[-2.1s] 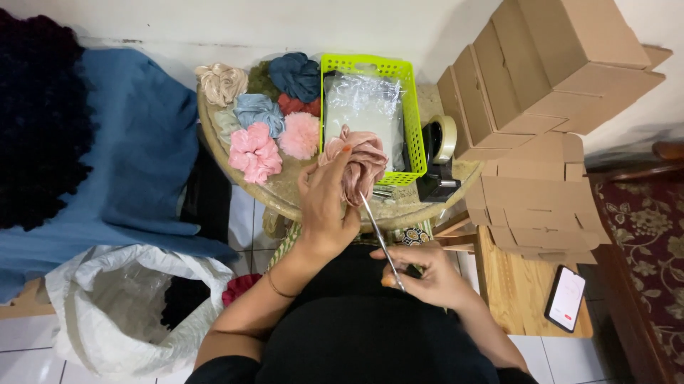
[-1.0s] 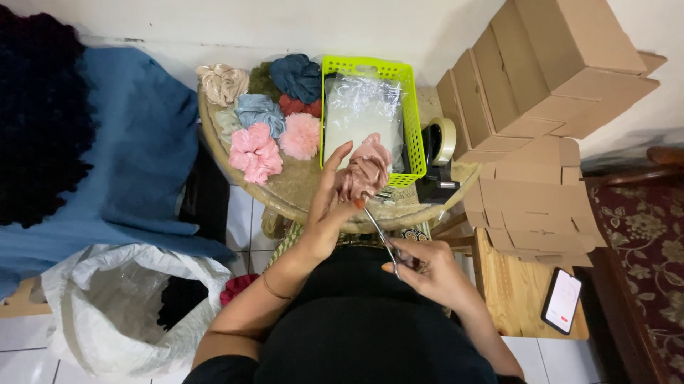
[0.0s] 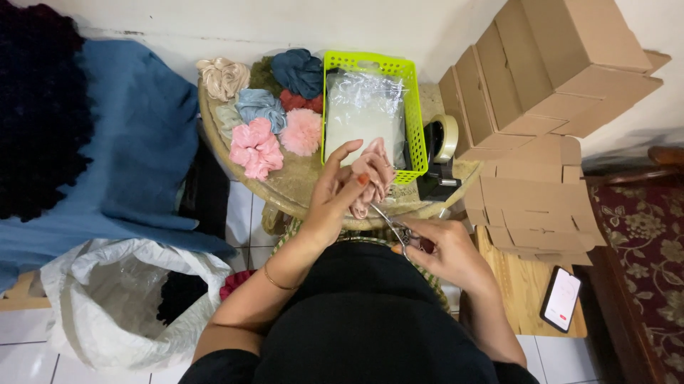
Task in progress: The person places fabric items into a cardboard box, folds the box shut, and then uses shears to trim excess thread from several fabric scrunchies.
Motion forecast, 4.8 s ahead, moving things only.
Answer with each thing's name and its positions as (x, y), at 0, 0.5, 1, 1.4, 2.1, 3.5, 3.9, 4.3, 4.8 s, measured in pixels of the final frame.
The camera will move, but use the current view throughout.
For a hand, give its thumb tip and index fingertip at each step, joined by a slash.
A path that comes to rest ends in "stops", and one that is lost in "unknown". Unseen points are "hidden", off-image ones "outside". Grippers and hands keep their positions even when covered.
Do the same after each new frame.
dusty pink satin scrunchie: (370, 176) (374, 181) (374, 184) (372, 178) (369, 173) (373, 183) (371, 172) (373, 126) (369, 130)
silver metal scissors: (394, 228) (400, 223) (406, 224) (406, 222) (407, 227) (410, 230) (441, 194) (415, 122) (401, 119)
left hand: (363, 180)/(357, 144) (374, 190)/(361, 144) (370, 196)/(376, 182) (361, 197)/(375, 174) (363, 196)/(369, 173) (382, 209)/(386, 180) (375, 194)/(372, 169) (374, 146)/(378, 116) (363, 146)/(366, 116)
right hand: (401, 248)/(400, 222) (409, 250)/(407, 225) (407, 254)/(400, 231) (430, 254)/(418, 226) (436, 252)/(420, 228) (427, 255)/(417, 230) (418, 223)/(429, 192) (396, 143)/(401, 124) (382, 134)/(387, 116)

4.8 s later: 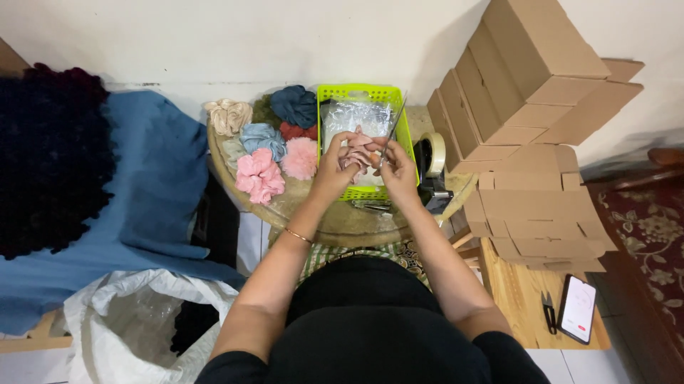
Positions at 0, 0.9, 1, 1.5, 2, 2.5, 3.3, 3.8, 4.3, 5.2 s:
silver metal scissors: (389, 139) (392, 138) (391, 135) (384, 190) (391, 180) (401, 176) (370, 151) (390, 175) (388, 179) (392, 171)
left hand: (357, 167)/(357, 139) (358, 164)/(356, 149) (358, 164)/(358, 152) (351, 157)/(359, 138) (351, 167)/(360, 141) (351, 166)/(357, 136) (353, 157)/(355, 132) (351, 160)/(353, 137) (351, 156)/(354, 146) (350, 163)/(340, 118)
right hand: (373, 154)/(376, 138) (376, 157)/(374, 142) (376, 153)/(375, 137) (392, 225)/(389, 204) (406, 212)/(403, 191) (406, 201)/(402, 181) (378, 183)/(376, 155) (406, 199)/(400, 182) (407, 206)/(405, 188) (405, 201)/(405, 185)

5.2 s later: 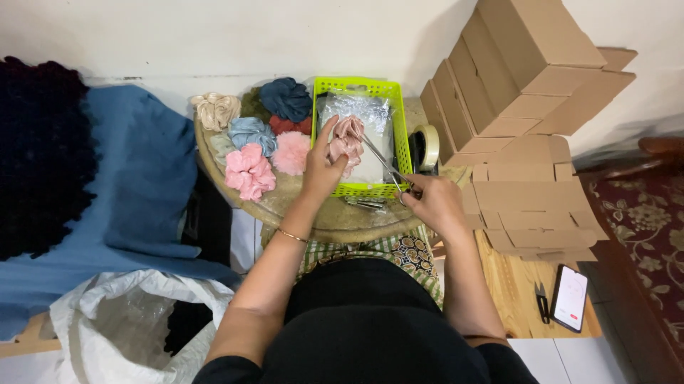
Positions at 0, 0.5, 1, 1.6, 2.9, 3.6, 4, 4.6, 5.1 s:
left hand: (345, 160)/(335, 114) (350, 161)/(337, 117) (345, 160)/(334, 114) (347, 157)/(341, 124) (345, 153)/(340, 143) (344, 149)/(331, 122) (346, 152)/(331, 113) (349, 154)/(334, 113) (339, 147)/(336, 116)
right hand: (402, 198)/(401, 182) (398, 205)/(395, 188) (395, 203)/(394, 185) (395, 200)/(391, 183) (392, 197)/(385, 182) (409, 200)/(403, 182) (398, 193)/(393, 173) stops

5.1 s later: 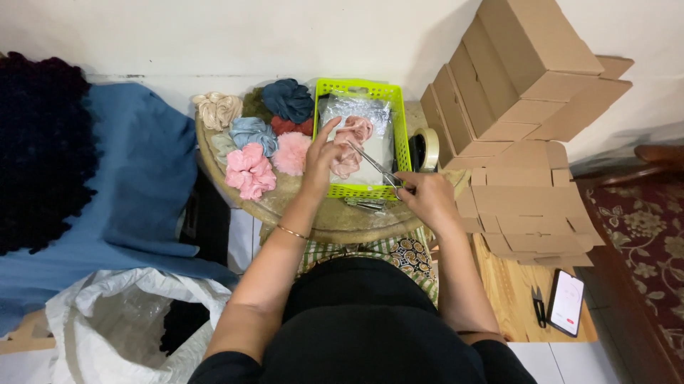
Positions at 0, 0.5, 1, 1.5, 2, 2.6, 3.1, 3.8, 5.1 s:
dusty pink satin scrunchie: (349, 145) (346, 145) (349, 144) (351, 144) (356, 140) (357, 134) (354, 133) (344, 128) (342, 127)
silver metal scissors: (383, 171) (386, 168) (382, 170) (388, 167) (395, 115) (375, 112) (345, 111) (354, 118) (354, 133)
left hand: (340, 149)/(337, 118) (344, 148)/(335, 116) (350, 154)/(344, 121) (350, 157)/(345, 122) (352, 159)/(349, 121) (360, 137)/(348, 102) (359, 137)/(359, 101) (352, 126)/(338, 101) (342, 134)/(328, 97)
right hand: (400, 194)/(394, 177) (399, 197)/(396, 178) (399, 191)/(396, 174) (406, 191)/(401, 176) (380, 134)/(385, 122) (371, 134)/(376, 119) (364, 130)/(360, 111) (365, 149)/(366, 127) (366, 160)/(366, 142)

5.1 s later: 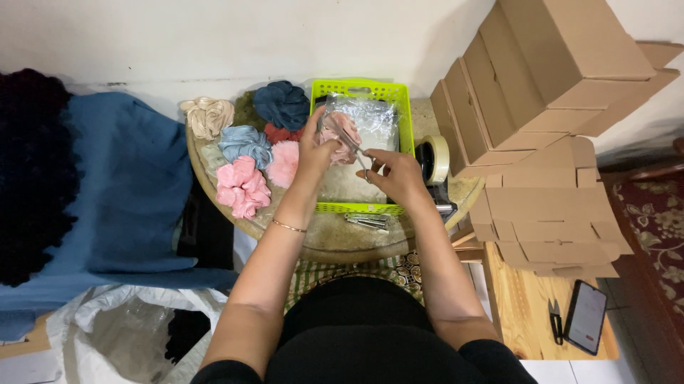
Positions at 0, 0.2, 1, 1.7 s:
left hand: (338, 147)/(322, 105) (338, 148)/(325, 107) (345, 130)/(329, 105) (335, 132)/(329, 111)

